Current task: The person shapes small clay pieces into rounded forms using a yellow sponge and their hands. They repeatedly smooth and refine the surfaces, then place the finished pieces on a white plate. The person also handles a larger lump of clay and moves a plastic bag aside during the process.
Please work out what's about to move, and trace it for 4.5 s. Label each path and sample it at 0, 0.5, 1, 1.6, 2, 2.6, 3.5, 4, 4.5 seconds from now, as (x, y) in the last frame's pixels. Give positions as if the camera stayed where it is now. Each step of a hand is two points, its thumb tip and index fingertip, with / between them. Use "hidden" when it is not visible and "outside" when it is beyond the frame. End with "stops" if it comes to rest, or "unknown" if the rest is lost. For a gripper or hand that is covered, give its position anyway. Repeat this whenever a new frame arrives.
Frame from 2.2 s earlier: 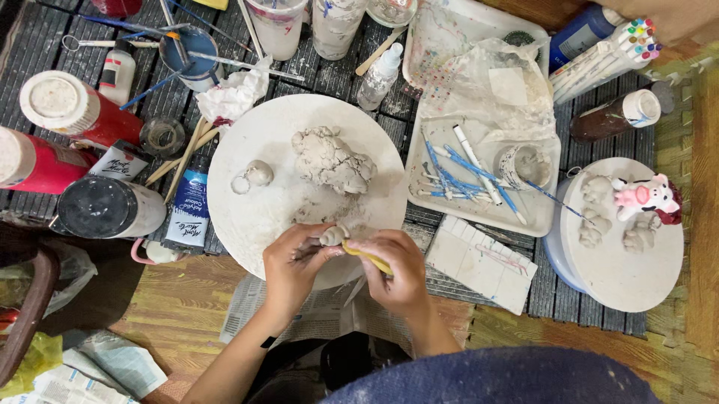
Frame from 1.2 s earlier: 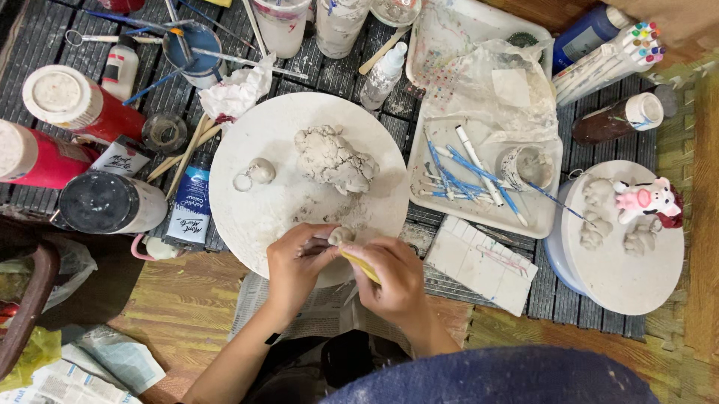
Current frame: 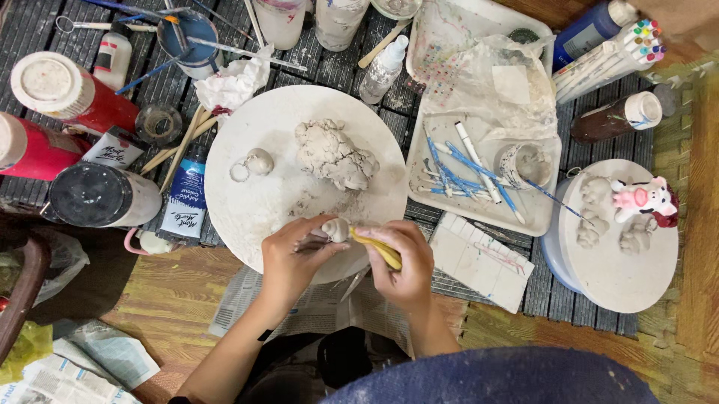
yellow sponge: (379, 248) (356, 235) (399, 245) (355, 244) (363, 248) (368, 259) (365, 253) (365, 268) (360, 268)
left hand: (342, 245)/(332, 217) (341, 243)/(335, 216) (340, 243)/(334, 210) (335, 242)/(325, 212) (327, 245)/(326, 218) (333, 257)/(316, 216) (336, 259)/(337, 227) (336, 250)/(331, 222) (333, 254)/(335, 214)
right hand: (361, 243)/(364, 233) (351, 247)/(344, 247) (396, 237)/(410, 217) (360, 252)/(359, 248) (353, 247)/(366, 218) (347, 253)/(364, 239) (351, 244)/(361, 233) (350, 256)/(361, 251) (360, 251)/(362, 232)

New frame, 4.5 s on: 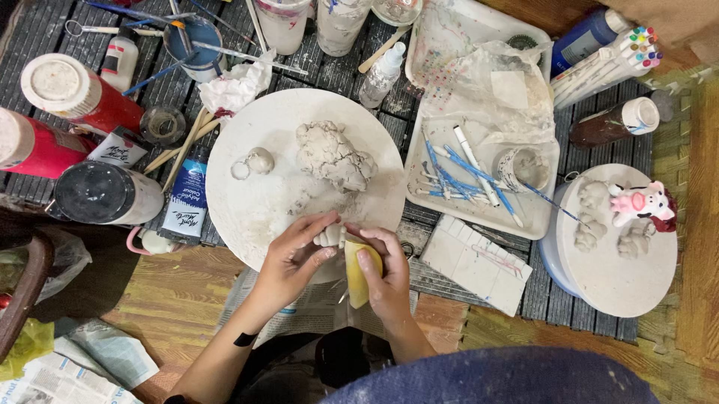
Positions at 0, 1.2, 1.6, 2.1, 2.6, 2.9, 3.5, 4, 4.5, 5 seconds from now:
yellow sponge: (361, 269) (341, 249) (351, 267) (367, 264) (360, 265) (359, 268) (358, 246) (389, 257) (371, 255) (368, 248)
left hand: (334, 256)/(337, 216) (334, 261)/(333, 231) (327, 255)/(325, 223) (325, 247)/(328, 218) (325, 247)/(326, 218) (329, 248)/(328, 221) (332, 251)/(325, 219) (337, 252)/(324, 217) (335, 258)/(329, 233) (322, 257)/(326, 223)
right hand: (360, 252)/(362, 234) (332, 260)/(335, 258) (336, 255)/(347, 254) (347, 253)/(360, 248) (344, 258)/(353, 245) (340, 259)/(359, 253) (338, 255)/(347, 255) (375, 249)/(392, 237) (355, 250)/(369, 245) (355, 243)/(367, 237)

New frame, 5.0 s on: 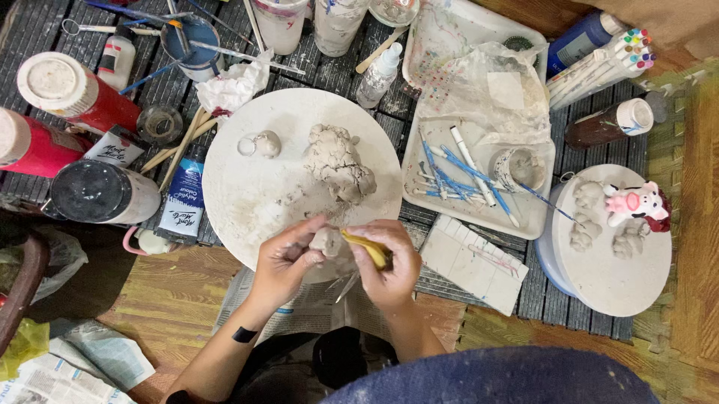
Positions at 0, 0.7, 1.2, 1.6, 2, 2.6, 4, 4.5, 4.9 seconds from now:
yellow sponge: (368, 248) (375, 259) (373, 254) (362, 257) (364, 257) (365, 257) (349, 249) (359, 249) (367, 249)
right hand: (355, 243)/(367, 237) (356, 251)/(366, 247) (354, 246)/(360, 241) (351, 247)/(361, 230) (356, 243)/(364, 225) (358, 242)/(364, 227) (336, 243)/(336, 225) (344, 260)/(335, 257) (345, 252)/(342, 248)

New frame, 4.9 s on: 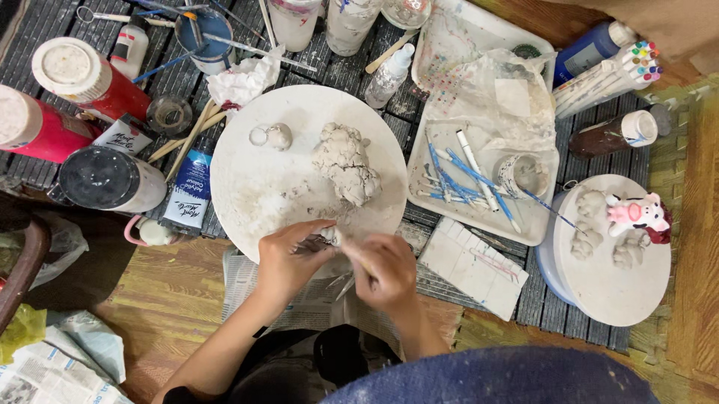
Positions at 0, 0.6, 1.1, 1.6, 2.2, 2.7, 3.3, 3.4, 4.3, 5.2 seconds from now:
yellow sponge: (372, 248) (381, 249) (368, 270) (376, 255) (377, 247) (378, 241) (366, 255) (366, 255) (368, 258) (387, 253)
right hand: (350, 250)/(347, 246) (376, 238)/(388, 221) (344, 254)/(348, 252) (353, 244)/(355, 240) (347, 251)/(340, 251) (364, 232)/(367, 216) (341, 256)/(351, 228) (342, 254)/(350, 228) (349, 254)/(350, 233) (372, 247)/(387, 231)

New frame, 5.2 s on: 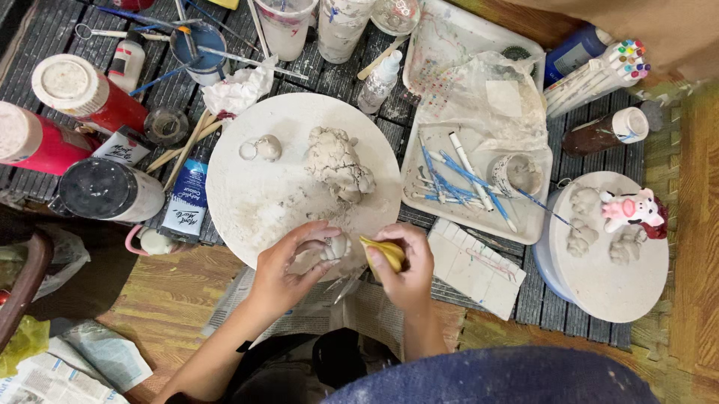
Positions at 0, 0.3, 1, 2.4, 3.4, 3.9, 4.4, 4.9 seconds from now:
yellow sponge: (385, 255) (360, 274) (386, 241) (377, 219) (423, 247) (503, 277) (573, 277) (465, 181)
small ridged clay piece: (334, 247) (328, 242) (260, 193) (271, 200) stops
large cracked clay lump: (338, 164) (338, 164) (338, 164) (338, 164) (340, 151) (346, 141) (359, 147) (359, 147)
large round white turntable plate: (303, 189) (303, 189) (303, 189) (319, 186) (324, 183) stops
left hand: (331, 265)/(324, 222) (331, 259)/(323, 227) (264, 208)/(260, 172) (236, 201)/(234, 179) (363, 173)/(355, 126) (372, 157)/(357, 130) (471, 230)/(478, 218) (438, 237)/(450, 221)
right hand: (371, 249)/(384, 233) (338, 267)/(348, 262) (372, 226)/(376, 216) (397, 198)/(397, 185) (443, 221)/(441, 208) (536, 266)/(534, 255) (609, 279)/(610, 271) (498, 178)/(510, 174)

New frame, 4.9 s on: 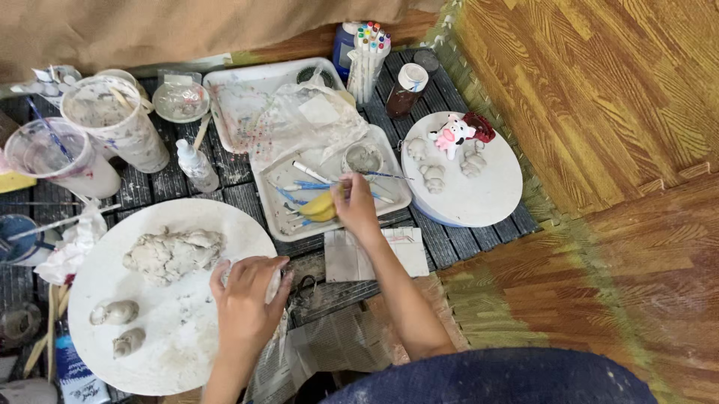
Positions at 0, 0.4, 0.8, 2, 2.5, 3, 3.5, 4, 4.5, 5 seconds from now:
yellow sponge: (319, 205) (304, 200) stops
small ridged clay piece: (129, 341) (129, 341) (129, 341) (129, 341) (129, 341) (114, 345) (186, 323) (203, 323) (253, 291) (242, 281)
small clay ball with key ring: (121, 312) (121, 312) (121, 312) (121, 312) (121, 312) (121, 312) (121, 312) (121, 312) (108, 317) (248, 314)
large cracked clay lump: (173, 254) (173, 254) (167, 259) (145, 265) stops
left hand: (287, 279)/(282, 261) (190, 294)/(158, 260) (52, 389)/(49, 344) (103, 347)/(64, 333) (122, 351)/(76, 342) (132, 353)/(98, 345) (193, 348)/(154, 321) (180, 333)/(176, 312) (118, 331)/(89, 314) (255, 335)/(226, 307)
right hand: (336, 188)/(345, 178) (228, 272)/(225, 233) (151, 278)/(136, 241) (154, 288)/(125, 241) (202, 260)/(197, 253) (207, 288)/(202, 268) (205, 311)/(191, 304) (218, 322)/(214, 328) (254, 272)/(244, 284) (265, 256)/(239, 266)

